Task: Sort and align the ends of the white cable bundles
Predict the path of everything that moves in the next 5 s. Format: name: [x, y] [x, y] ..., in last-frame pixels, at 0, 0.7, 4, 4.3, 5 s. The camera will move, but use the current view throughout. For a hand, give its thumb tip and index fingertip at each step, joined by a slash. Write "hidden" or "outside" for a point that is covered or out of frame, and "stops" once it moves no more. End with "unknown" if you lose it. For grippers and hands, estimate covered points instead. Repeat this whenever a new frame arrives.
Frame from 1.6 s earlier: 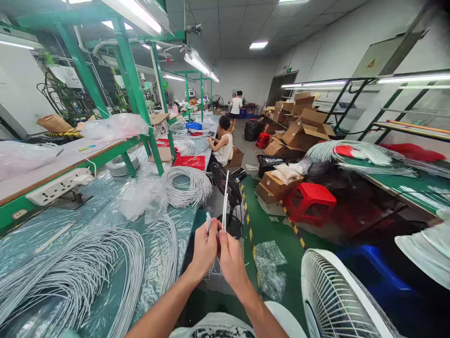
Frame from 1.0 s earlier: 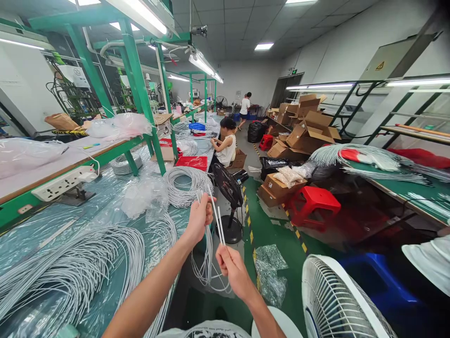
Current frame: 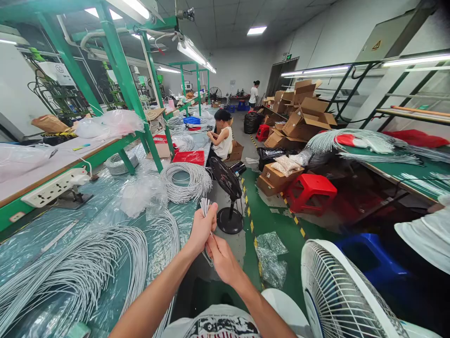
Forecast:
long curved bundle of white cables: [167, 258] [167, 258] [141, 337] [145, 321] [147, 324]
left hand: [219, 202]/[209, 219] [212, 192]/[205, 211] outside unknown
right hand: [208, 234]/[209, 252] [203, 239]/[205, 231] [167, 228]/[170, 231] [168, 221]/[172, 223] [168, 235]/[166, 235]

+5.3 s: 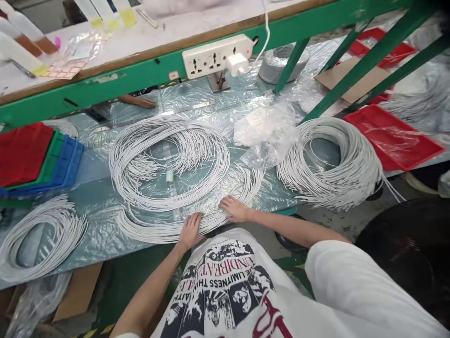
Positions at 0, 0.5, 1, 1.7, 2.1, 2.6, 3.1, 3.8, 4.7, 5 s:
pale green roll of clear wrapping film: [169, 176] [169, 176] [169, 176] [169, 176] [169, 176] [172, 187] [177, 202] [200, 235] [203, 249] [204, 248]
left hand: [201, 235]/[201, 214] [188, 236]/[194, 219] [189, 232]/[192, 221] [190, 232]/[193, 218] [185, 217]/[185, 204] unknown
right hand: [227, 217]/[220, 204] [221, 224]/[214, 214] [220, 222]/[214, 214] [220, 219]/[213, 210] [216, 216]/[217, 208] [210, 229]/[209, 222] [187, 207]/[185, 216] [202, 242]/[205, 223] [204, 257]/[212, 238] [203, 258]/[210, 237]

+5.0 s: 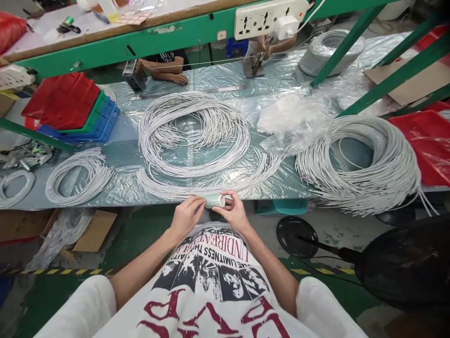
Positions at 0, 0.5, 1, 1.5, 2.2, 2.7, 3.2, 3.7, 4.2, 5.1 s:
pale green roll of clear wrapping film: [214, 201] [219, 206] [224, 203] [231, 208] [233, 203] [235, 201] [238, 200] [236, 196] [239, 201] [236, 201]
left hand: [204, 204]/[207, 202] [207, 206]/[208, 207] [217, 204]/[221, 200] [219, 211]/[226, 207] [221, 205]/[227, 205] [225, 197]/[224, 200] [221, 192]/[223, 190] [220, 200]/[229, 199] [227, 204]/[233, 197] [227, 203]/[229, 200]
right hand: [213, 208]/[221, 196] [216, 208]/[222, 199] [228, 207]/[227, 193] [242, 202]/[229, 197] [241, 194]/[236, 194] [243, 198]/[242, 193] [247, 205]/[246, 190] [238, 207]/[248, 187] [230, 215]/[243, 191] [225, 214]/[240, 191]

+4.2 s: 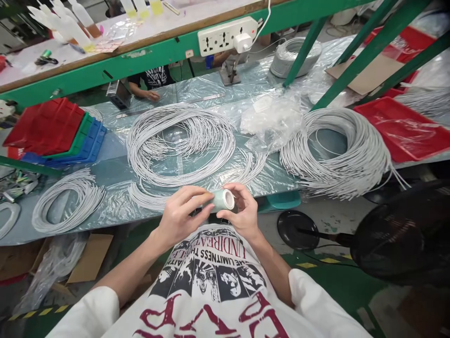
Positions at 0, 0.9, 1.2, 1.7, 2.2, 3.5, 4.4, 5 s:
pale green roll of clear wrapping film: [224, 200] [222, 200] [224, 200] [225, 203] [221, 204] [219, 197] [206, 206] [203, 215]
left hand: [210, 204]/[214, 197] [210, 204]/[213, 200] [210, 201]/[214, 199] [211, 204]/[215, 200] [202, 197]/[204, 200] [194, 197]/[198, 181] [203, 211]/[205, 212] [201, 196]/[198, 201]
right hand: [214, 214]/[225, 190] [211, 214]/[222, 190] [212, 212]/[224, 190] [208, 213]/[227, 195] [207, 221]/[220, 195] [220, 185]/[209, 190] [210, 211]/[204, 194] [198, 208]/[200, 212]

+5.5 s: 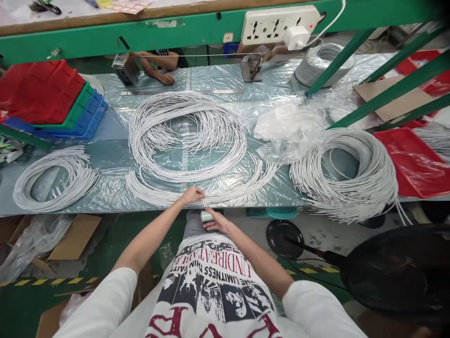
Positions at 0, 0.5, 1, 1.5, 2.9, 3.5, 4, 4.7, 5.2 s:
pale green roll of clear wrapping film: [207, 216] [209, 215] [202, 212] [203, 214] [202, 214] [201, 212] [204, 205] [211, 200] [210, 210]
left hand: [206, 196]/[204, 198] [209, 197]/[208, 198] [204, 193]/[201, 194] [206, 193]/[202, 193] [201, 184]/[200, 187] [205, 212]/[204, 211] [201, 203]/[202, 205] [211, 196]/[206, 198] [212, 208]/[209, 211]
right hand: [205, 207]/[204, 212] [208, 208]/[208, 211] [200, 202]/[199, 212] [201, 205]/[200, 214] [202, 204]/[199, 214] [201, 204]/[199, 218] [220, 202]/[225, 208] [225, 203]/[226, 209] [219, 206]/[211, 195]

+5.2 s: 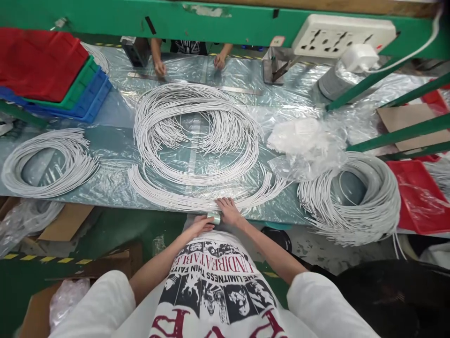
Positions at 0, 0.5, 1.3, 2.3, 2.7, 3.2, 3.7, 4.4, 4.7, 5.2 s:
pale green roll of clear wrapping film: [214, 219] [214, 222] [213, 222] [201, 222] [203, 222] [203, 222] [202, 222] [203, 220] [202, 220] [202, 214]
left hand: [217, 217]/[213, 219] [216, 221]/[213, 222] [215, 221]/[212, 222] [203, 220]/[200, 221] [204, 220]/[202, 221] [204, 220]/[201, 222] [204, 220]/[201, 222] [204, 219]/[201, 220] [204, 218]/[201, 220] [201, 211]/[201, 214]
right hand: [222, 215]/[215, 201] [216, 209]/[213, 203] [218, 213]/[215, 201] [205, 211]/[203, 202] [207, 212]/[205, 203] [204, 210]/[204, 202] [203, 210]/[203, 203] unknown

